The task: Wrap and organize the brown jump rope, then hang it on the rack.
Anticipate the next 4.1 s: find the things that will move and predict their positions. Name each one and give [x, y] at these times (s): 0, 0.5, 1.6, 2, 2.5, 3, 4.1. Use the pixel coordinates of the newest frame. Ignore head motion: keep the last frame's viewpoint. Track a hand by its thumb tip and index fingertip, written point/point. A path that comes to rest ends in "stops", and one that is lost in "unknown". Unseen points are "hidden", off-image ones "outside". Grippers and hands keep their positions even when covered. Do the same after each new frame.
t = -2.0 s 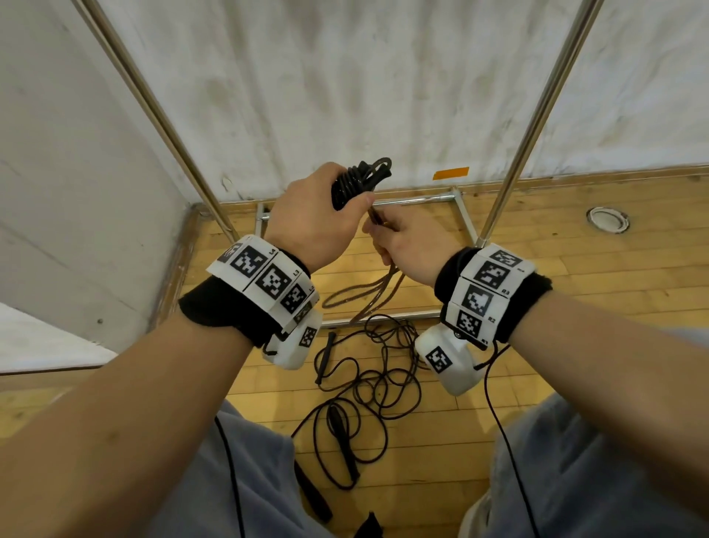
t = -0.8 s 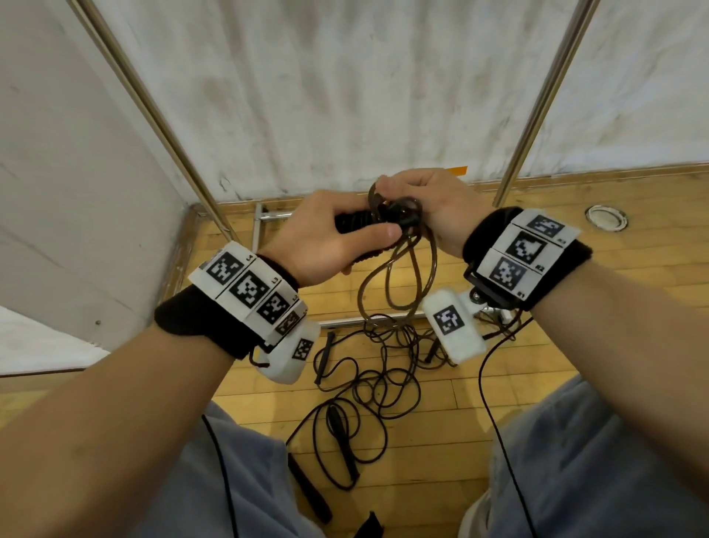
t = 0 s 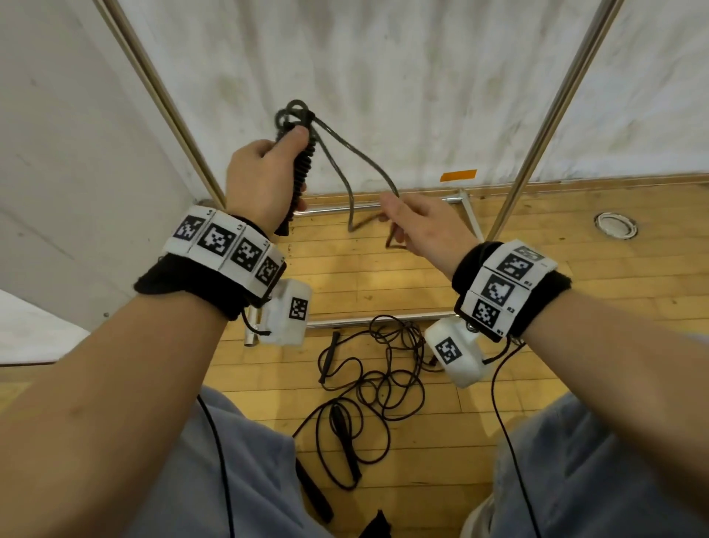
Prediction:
brown jump rope: [301, 166] [321, 209] [369, 210] [338, 194] [387, 252] [393, 216] [331, 185]
left hand: [302, 127]/[303, 158] [328, 194]/[318, 220] [378, 170]/[383, 206] [354, 187]/[327, 209] [393, 241]/[384, 254] [413, 220]/[404, 233] [331, 140]/[334, 167]
right hand: [380, 190]/[380, 227] [391, 216]/[411, 147] [380, 192]/[374, 219] [363, 234]/[370, 249] [386, 213]/[392, 231] [385, 185]/[383, 202] [363, 238]/[374, 260]

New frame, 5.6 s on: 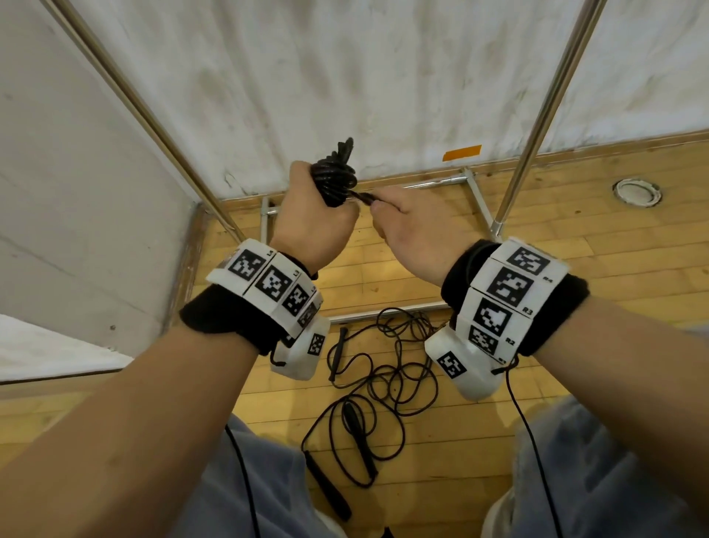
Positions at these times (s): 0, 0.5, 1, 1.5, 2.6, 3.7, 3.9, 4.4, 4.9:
brown jump rope: [335, 180] [351, 185] [348, 177] [346, 165] [350, 173] [349, 186] [351, 185] [356, 182] [363, 187]
left hand: [351, 197]/[330, 170] [378, 195]/[357, 170] [363, 179]/[349, 159] [364, 159]/[341, 155] [383, 184]/[356, 151] [369, 192]/[361, 163] [369, 190]/[371, 171] [373, 178]/[376, 161] [362, 162]/[375, 167]
right hand: [376, 197]/[377, 225] [385, 170]/[380, 202] [392, 173]/[364, 173] [391, 145]/[379, 173] [373, 164]/[370, 190] [377, 179]/[382, 176] [381, 178]/[381, 176] [385, 182]/[391, 184] [377, 190]/[387, 180]

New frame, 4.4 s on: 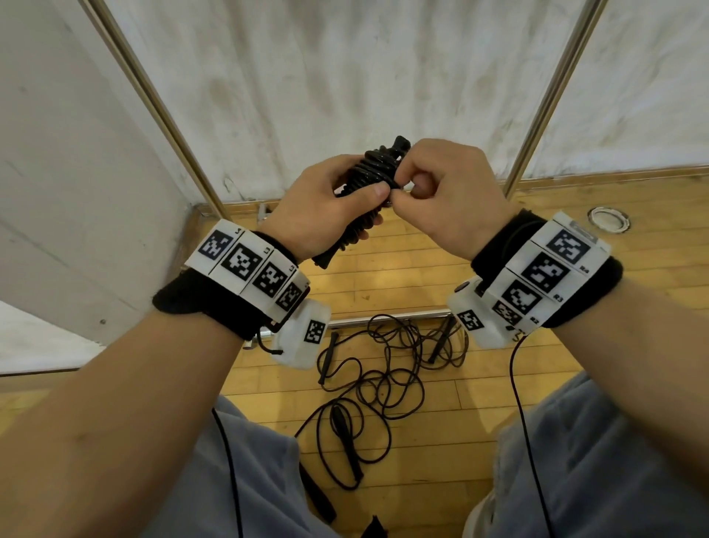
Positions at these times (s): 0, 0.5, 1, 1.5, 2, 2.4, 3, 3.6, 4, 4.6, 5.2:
brown jump rope: [368, 186] [373, 191] [373, 188] [373, 185] [376, 183] [379, 167] [372, 183] [369, 187] [349, 202] [355, 206] [399, 191]
left hand: [384, 184]/[386, 169] [374, 170]/[384, 175] [379, 165]/[382, 162] [373, 173]/[377, 161] [377, 175]/[377, 151] [389, 191]/[366, 132] [383, 188]/[369, 164] [382, 165]/[381, 178] [385, 166]/[370, 177] [383, 197]/[377, 194] [385, 132]/[390, 135]
right hand: [394, 188]/[400, 190] [387, 194]/[395, 187] [384, 194]/[394, 188] [386, 190]/[387, 183] [397, 181]/[398, 179] [386, 182]/[389, 195] [404, 177]/[392, 181] [422, 170]/[414, 188] [405, 172]/[394, 189] [420, 167]/[411, 189] [402, 136]/[408, 126]

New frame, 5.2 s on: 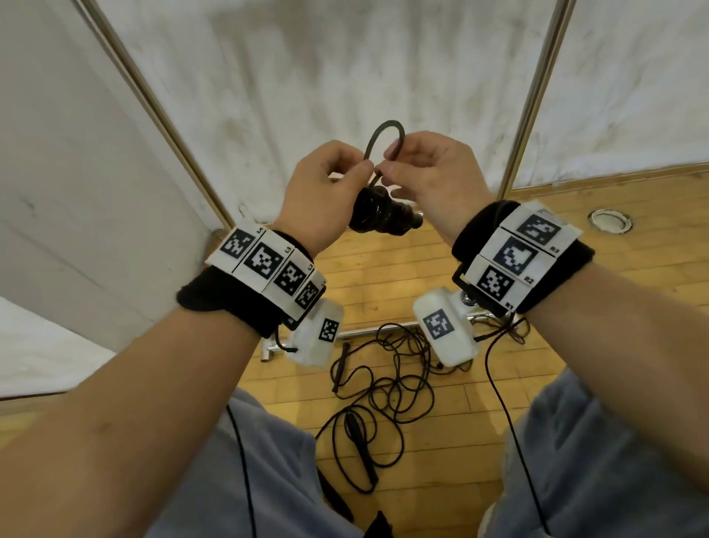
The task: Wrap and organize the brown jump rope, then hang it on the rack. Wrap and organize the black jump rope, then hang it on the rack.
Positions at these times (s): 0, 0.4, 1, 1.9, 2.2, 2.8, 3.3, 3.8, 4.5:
brown jump rope: [382, 209] [377, 156] outside outside outside hidden hidden hidden hidden
black jump rope with thick handles: [368, 422] [368, 422] [368, 422] [368, 422] [368, 422] [368, 422] [378, 412] [379, 386] [375, 326]
left hand: [367, 161]/[370, 164] [344, 60]/[347, 55] outside outside outside [371, 278]/[369, 276] [392, 344]/[392, 336] [389, 305]/[385, 308] [381, 149]/[380, 156]
right hand: [381, 164]/[384, 157] [400, 95]/[389, 73] outside outside outside [378, 268]/[383, 274] [404, 343]/[401, 337] [399, 302]/[400, 308] [392, 175]/[397, 186]

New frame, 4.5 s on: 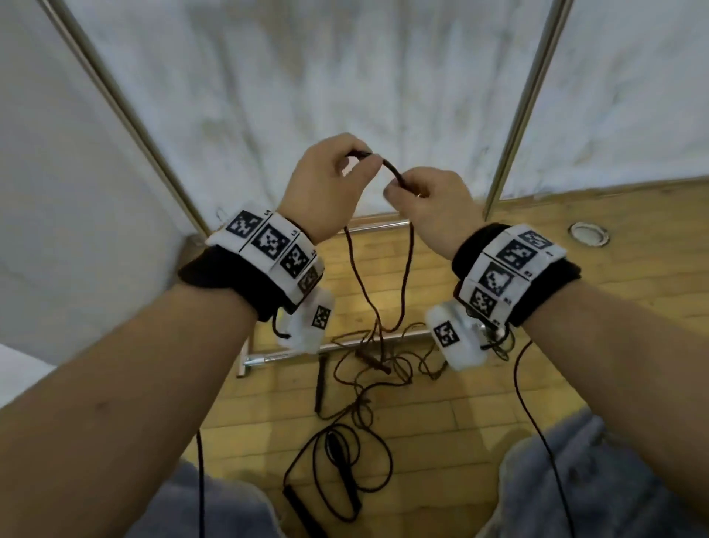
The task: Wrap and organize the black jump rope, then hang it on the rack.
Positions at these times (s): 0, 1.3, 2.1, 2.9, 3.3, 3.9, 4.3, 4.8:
black jump rope with thick handles: [366, 355] [341, 320] [368, 294] [371, 276] [375, 273] [388, 289] [380, 281] [397, 280]
left hand: [372, 155]/[371, 163] [353, 191]/[355, 205] [387, 249]/[391, 260] [408, 282]/[407, 279] [366, 225]/[372, 241] [394, 289]/[401, 275] [378, 226]/[386, 238] [388, 253]/[397, 239]
right hand: [383, 184]/[389, 196] [337, 298]/[338, 286] [425, 122]/[413, 147] [401, 176]/[394, 208] [389, 178]/[386, 196] [390, 221]/[388, 255] [377, 217]/[375, 208] [394, 216]/[393, 244]

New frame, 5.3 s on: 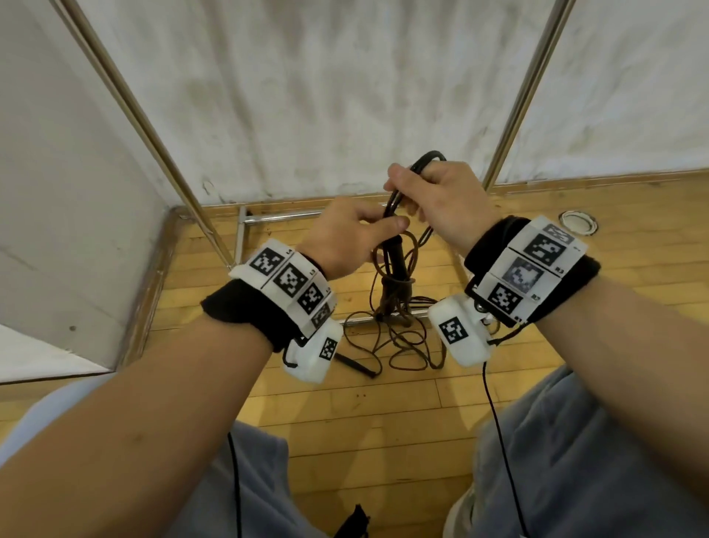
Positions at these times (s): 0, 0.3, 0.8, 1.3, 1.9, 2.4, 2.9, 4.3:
black jump rope with thick handles: [394, 250] [379, 251] [367, 228] [341, 240] [344, 269] [344, 234] [338, 229] [354, 197]
thin dark jump rope with slim handles: [397, 338] [397, 338] [397, 322] [402, 357] stops
left hand: [402, 219]/[405, 229] [380, 202]/[382, 215] [336, 166]/[346, 185] [334, 165]/[347, 188] [356, 239]/[358, 259] [362, 249]/[358, 247] [332, 234]/[349, 225] [346, 228]/[345, 211]
right hand: [387, 165]/[384, 192] [375, 217]/[367, 219] [411, 239]/[407, 248] [385, 215]/[385, 160] [340, 181]/[376, 214] [382, 173]/[385, 189] [357, 209]/[365, 227] [406, 146]/[385, 162]

